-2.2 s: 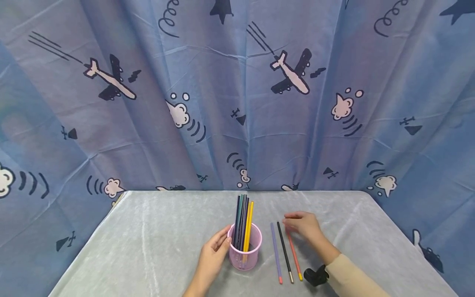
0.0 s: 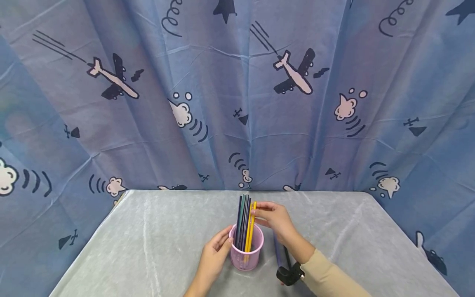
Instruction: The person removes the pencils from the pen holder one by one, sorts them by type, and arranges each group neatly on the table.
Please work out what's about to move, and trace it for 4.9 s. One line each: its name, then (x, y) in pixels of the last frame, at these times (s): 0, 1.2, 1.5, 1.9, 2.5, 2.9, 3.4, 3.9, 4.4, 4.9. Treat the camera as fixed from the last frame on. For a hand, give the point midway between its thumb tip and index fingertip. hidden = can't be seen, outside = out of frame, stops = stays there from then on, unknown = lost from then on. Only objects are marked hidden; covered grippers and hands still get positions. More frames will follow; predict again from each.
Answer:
yellow pencil with blue eraser: (251, 233) (262, 221) (267, 216) (270, 210) (284, 212) (293, 219) (298, 228) (307, 235) (307, 240) (306, 246)
right hand: (260, 208) (273, 195) (278, 190) (283, 185) (296, 186) (301, 191) (304, 200) (309, 206) (308, 213) (306, 219)

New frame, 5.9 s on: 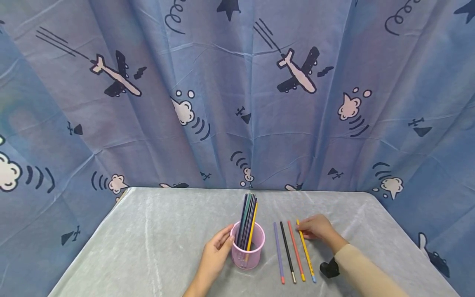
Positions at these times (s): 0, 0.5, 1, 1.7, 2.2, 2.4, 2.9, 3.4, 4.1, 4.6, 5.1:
yellow pencil with blue eraser: (252, 233) (252, 233) (252, 233) (252, 233) (252, 233) (252, 233) (252, 233) (254, 232) (261, 225) (271, 214) (283, 210)
right hand: (306, 228) (306, 226) (299, 216) (279, 213) (268, 210) (265, 211) (262, 209) (266, 208) (277, 198) (287, 188) (299, 185)

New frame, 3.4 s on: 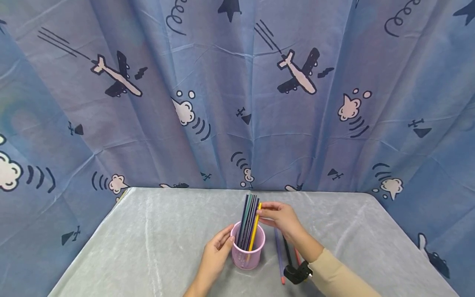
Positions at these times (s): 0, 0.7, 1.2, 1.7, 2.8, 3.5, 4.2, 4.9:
yellow pencil with blue eraser: (254, 233) (261, 226) (271, 215) (283, 211) (308, 225) (318, 235) (318, 242) (316, 247)
right hand: (266, 208) (277, 198) (287, 189) (300, 185) (316, 197) (323, 206) (319, 214) (315, 221)

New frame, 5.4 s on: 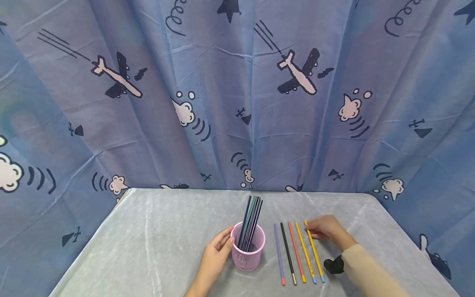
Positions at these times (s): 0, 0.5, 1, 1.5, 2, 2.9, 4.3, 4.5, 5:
left hand: (242, 230) (242, 230) (242, 230) (242, 231) (243, 231) (243, 231) (256, 210) (256, 210) (249, 202)
right hand: (314, 226) (314, 224) (297, 215) (279, 223) (272, 230) stops

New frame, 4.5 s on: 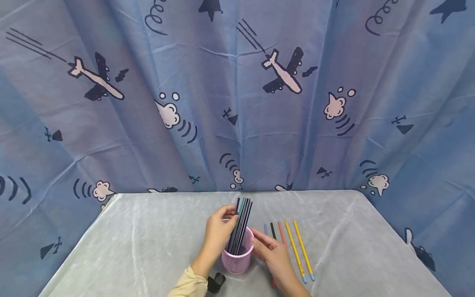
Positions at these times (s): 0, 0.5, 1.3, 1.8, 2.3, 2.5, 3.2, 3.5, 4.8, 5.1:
dark blue striped pencil: (233, 229) (227, 221) (205, 206) (200, 218) (202, 242) (202, 248) (202, 256) stops
left hand: (245, 211) (237, 203) (207, 186) (206, 194) (214, 216) (214, 223) (216, 232) (215, 236) (212, 236) (215, 223)

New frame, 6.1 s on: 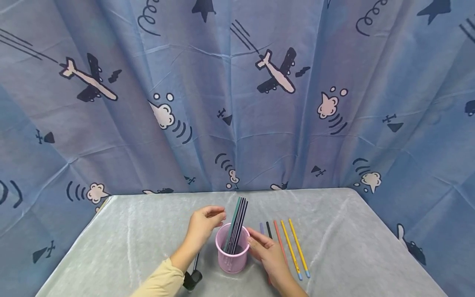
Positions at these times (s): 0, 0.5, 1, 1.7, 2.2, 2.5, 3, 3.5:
green pencil: (232, 227) (232, 227) (232, 227) (232, 227) (233, 226) (233, 222) (231, 217) (226, 213)
left hand: (234, 211) (242, 211) (246, 210) (247, 212) (246, 209) (246, 206) (244, 201) (237, 197)

